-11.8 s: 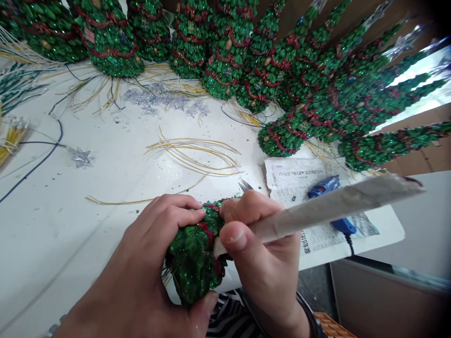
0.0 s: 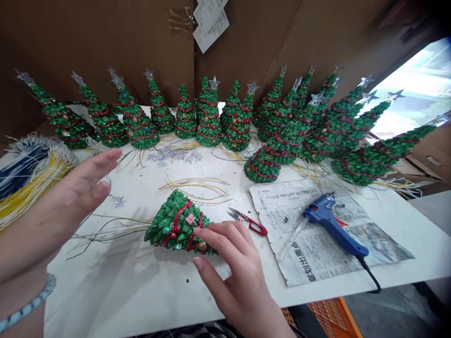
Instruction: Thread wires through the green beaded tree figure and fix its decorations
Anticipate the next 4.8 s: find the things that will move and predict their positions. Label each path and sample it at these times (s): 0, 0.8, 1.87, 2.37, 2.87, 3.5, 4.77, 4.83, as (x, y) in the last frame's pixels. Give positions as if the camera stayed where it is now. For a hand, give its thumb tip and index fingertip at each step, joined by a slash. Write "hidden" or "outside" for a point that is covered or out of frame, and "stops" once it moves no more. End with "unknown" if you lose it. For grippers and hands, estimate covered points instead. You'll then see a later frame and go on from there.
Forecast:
green glitter tree figure with red garland: (183, 228) (189, 222) (181, 241) hidden hidden (162, 250) (151, 255) (151, 255)
yellow and white light wire: hidden hidden hidden (173, 222) (173, 222) (175, 221) outside outside
left hand: (113, 178)/(120, 152) (189, 204)/(188, 152) (159, 249)/(160, 213) unknown
right hand: (200, 253)/(194, 236) (199, 243)/(185, 260) (251, 180)/(249, 169) (234, 155)/(234, 159) (218, 141)/(219, 163) (194, 215)/(191, 216) outside/(302, 313) outside/(295, 315)

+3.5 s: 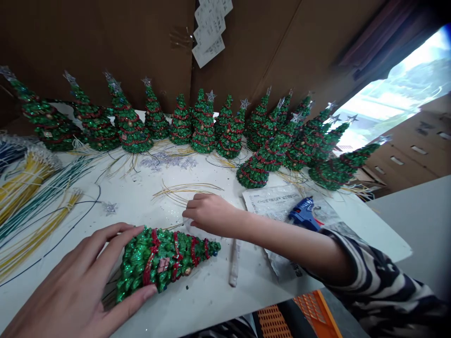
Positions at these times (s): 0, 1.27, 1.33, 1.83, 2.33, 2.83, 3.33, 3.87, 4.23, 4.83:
green glitter tree figure with red garland: (163, 257) (162, 260) (162, 260) (162, 260) (152, 257) (164, 249) (167, 250) (165, 251) (169, 252) (170, 253)
yellow and white light wire: (173, 227) (289, 326) (295, 324) (204, 321) (187, 297) (192, 283) (192, 288) (199, 291) (202, 293) (204, 312)
right hand: (192, 220)/(189, 221) outside/(306, 295) outside/(300, 299) outside/(174, 335) (177, 284)/(167, 288) (195, 284)/(192, 287) (192, 286)/(191, 296) (188, 284)/(185, 293) (186, 282)/(182, 297) (186, 278)/(182, 292)

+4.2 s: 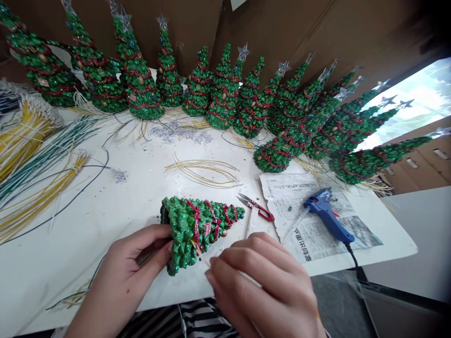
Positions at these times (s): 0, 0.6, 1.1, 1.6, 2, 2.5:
yellow and white light wire: (236, 272) (240, 292) (249, 282) (243, 299) (247, 283) (245, 282)
left hand: (182, 242)/(184, 239) (181, 237)/(191, 239) (183, 238)/(190, 238) (184, 240)/(192, 236) (188, 245)/(192, 241) (188, 247)/(194, 244)
right hand: (215, 258)/(208, 272) (214, 254)/(207, 267) (210, 250)/(207, 269) (209, 245)/(206, 261) (204, 240)/(201, 248) (204, 239)/(201, 250)

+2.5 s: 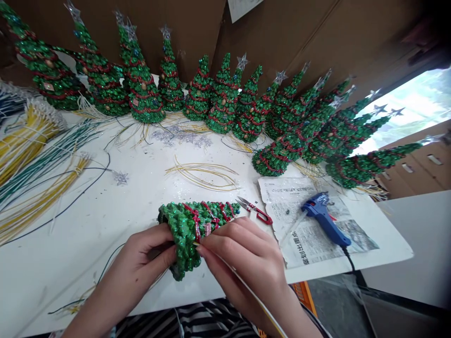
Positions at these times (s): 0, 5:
right hand: (203, 241)/(201, 251) (275, 223)/(262, 210)

